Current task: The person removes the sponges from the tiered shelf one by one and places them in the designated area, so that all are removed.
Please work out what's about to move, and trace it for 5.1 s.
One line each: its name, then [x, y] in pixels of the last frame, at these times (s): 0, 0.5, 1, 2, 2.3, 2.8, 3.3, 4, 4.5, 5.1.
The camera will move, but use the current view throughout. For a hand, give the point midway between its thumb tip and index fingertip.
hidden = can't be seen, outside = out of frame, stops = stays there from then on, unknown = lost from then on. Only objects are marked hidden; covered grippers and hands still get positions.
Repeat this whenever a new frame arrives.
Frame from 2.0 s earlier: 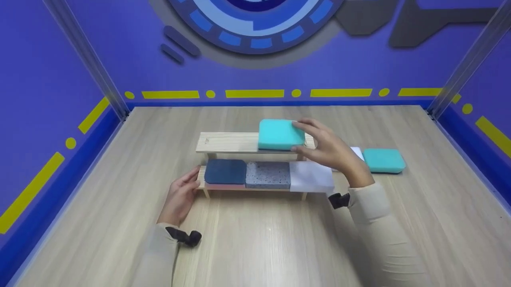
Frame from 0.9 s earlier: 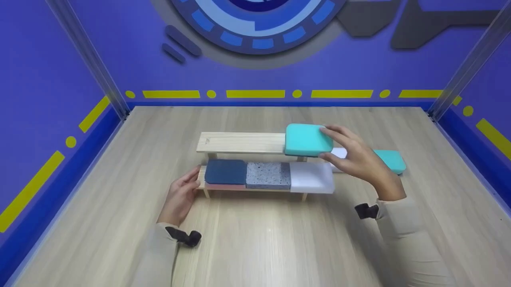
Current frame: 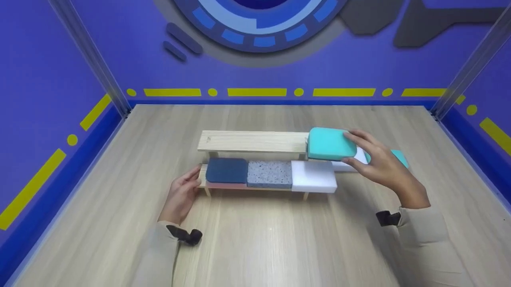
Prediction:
teal sponge: [331, 143] [341, 147] [351, 150] [359, 158] [359, 161] [355, 168] [355, 173] [354, 179] stops
right hand: [347, 150] [356, 154] [366, 158] [374, 165] [373, 167] [368, 173] [365, 177] [366, 181] stops

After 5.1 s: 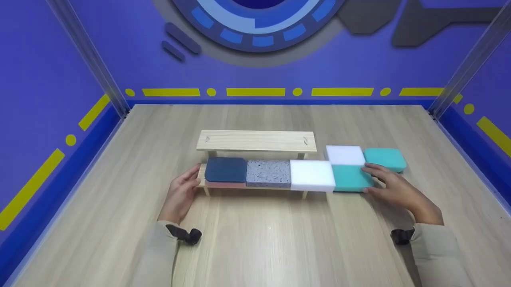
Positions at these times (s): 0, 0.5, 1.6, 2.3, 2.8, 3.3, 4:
right hand: [365, 182] [366, 176] [341, 173] [325, 178] [319, 178] stops

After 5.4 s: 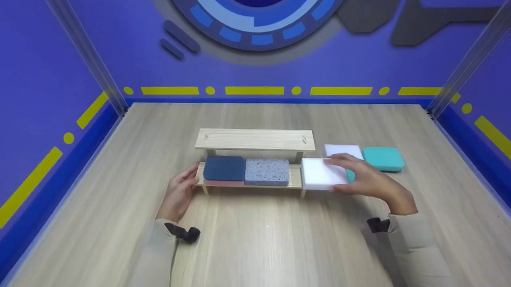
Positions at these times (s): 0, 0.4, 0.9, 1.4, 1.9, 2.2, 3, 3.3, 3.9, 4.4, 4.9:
white sponge: [324, 173] [331, 172] [339, 170] [348, 169] [356, 168] [364, 169] [379, 171] [383, 172] [392, 175] [396, 177] [396, 180]
right hand: [330, 177] [336, 176] [344, 174] [352, 173] [361, 172] [369, 173] [384, 176] [387, 178] [397, 180] [401, 182] [399, 184]

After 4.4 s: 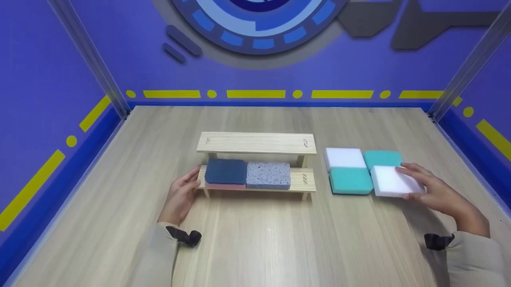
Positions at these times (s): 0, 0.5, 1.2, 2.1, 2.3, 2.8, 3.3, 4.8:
right hand: [402, 185] [401, 188] [398, 189] [396, 189] [395, 188] [392, 181] [365, 172] [293, 175]

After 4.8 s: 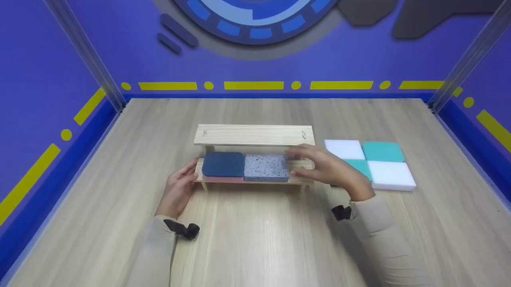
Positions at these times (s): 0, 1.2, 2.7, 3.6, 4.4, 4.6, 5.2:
gray speckled sponge: [266, 167] [265, 168] [270, 171] [284, 177] [304, 182] [311, 184] [327, 187]
right hand: [291, 167] [267, 172] [273, 177] [288, 182] [309, 187] [315, 188] [331, 190]

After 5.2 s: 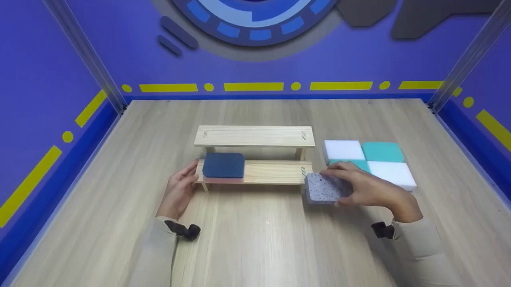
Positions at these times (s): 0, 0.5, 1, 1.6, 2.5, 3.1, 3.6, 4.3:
gray speckled sponge: [327, 187] [338, 190] [346, 196] [351, 198] stops
right hand: [331, 191] [340, 194] [348, 200] [353, 203] [356, 203] [351, 194] [339, 179] [313, 168]

